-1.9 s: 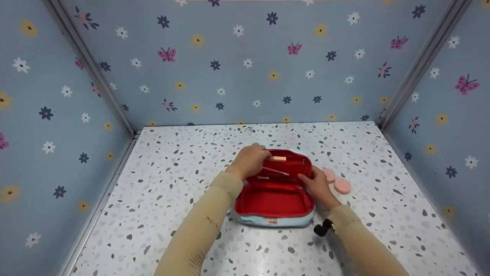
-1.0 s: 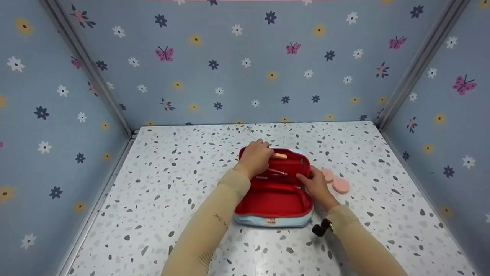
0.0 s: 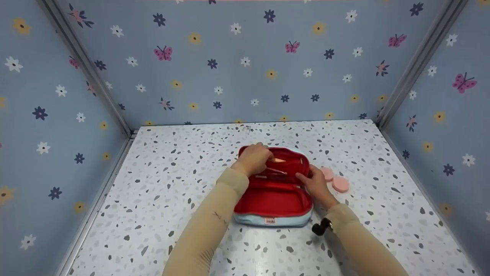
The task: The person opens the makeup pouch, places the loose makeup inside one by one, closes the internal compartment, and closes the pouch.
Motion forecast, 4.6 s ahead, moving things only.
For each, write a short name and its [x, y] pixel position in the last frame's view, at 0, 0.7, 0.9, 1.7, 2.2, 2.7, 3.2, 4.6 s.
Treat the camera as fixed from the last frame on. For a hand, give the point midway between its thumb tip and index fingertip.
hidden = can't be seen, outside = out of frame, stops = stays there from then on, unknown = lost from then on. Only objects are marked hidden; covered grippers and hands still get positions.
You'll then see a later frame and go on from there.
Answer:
light blue makeup pouch with red lining: [273, 188] [273, 188] [272, 187] [272, 188] [270, 189] [270, 188] [270, 189] [261, 190]
slim peach makeup stick: [272, 159] [274, 161] [274, 163] [272, 168] [270, 174] [252, 174] stops
left hand: [263, 158] [266, 159] [266, 159] [261, 157] [254, 155] [232, 153] [230, 157] [228, 165]
right hand: [292, 167] [292, 167] [291, 168] [290, 167] [289, 167] [289, 167] [288, 167] [282, 169]

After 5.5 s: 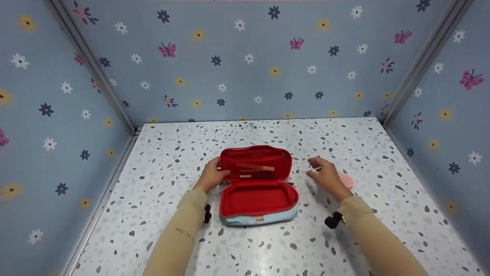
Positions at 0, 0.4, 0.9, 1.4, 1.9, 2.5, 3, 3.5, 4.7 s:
round pink makeup puff: [329, 171] [329, 171] [329, 171] [327, 171] [323, 171] [316, 173] [307, 177] [294, 184] [262, 193]
right hand: [302, 162] [310, 163] [318, 164] [320, 165] [316, 163] [307, 167] [297, 173] [285, 181] [253, 190]

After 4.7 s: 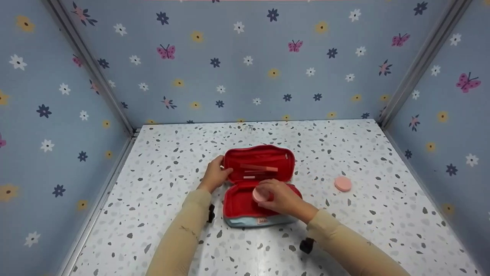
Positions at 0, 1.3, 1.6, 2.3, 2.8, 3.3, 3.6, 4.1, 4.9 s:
round pink makeup puff: [261, 195] [247, 200] stops
right hand: [251, 192] [240, 200] [241, 195] [264, 180] [277, 176] [286, 173] [294, 171] [308, 172] [326, 175]

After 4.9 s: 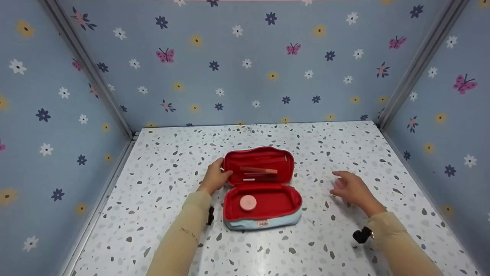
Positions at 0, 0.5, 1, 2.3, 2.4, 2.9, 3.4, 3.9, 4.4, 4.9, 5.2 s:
round pink makeup puff: [341, 184] [342, 185] [342, 186] [321, 186] [319, 187] [310, 188] [302, 191] [295, 194] [287, 196] [279, 199] [276, 200]
right hand: [325, 177] [331, 179] [332, 180] [312, 181] [310, 182] [300, 184] [292, 188] [285, 191] [278, 193] [270, 197] [266, 198]

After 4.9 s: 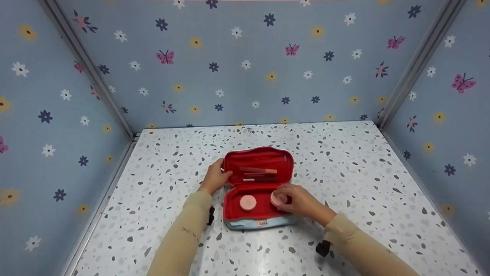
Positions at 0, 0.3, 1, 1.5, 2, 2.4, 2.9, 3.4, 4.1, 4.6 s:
right hand: [269, 196] [266, 198] [266, 199] [271, 187] [281, 176] [286, 170] [286, 163] [283, 160] stops

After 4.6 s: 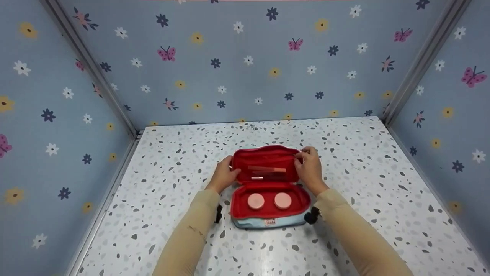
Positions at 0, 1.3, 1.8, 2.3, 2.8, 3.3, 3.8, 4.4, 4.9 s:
right hand: [290, 155] [278, 156] [274, 157] [266, 158] [257, 158] [252, 159] [246, 159] [238, 158] [240, 160]

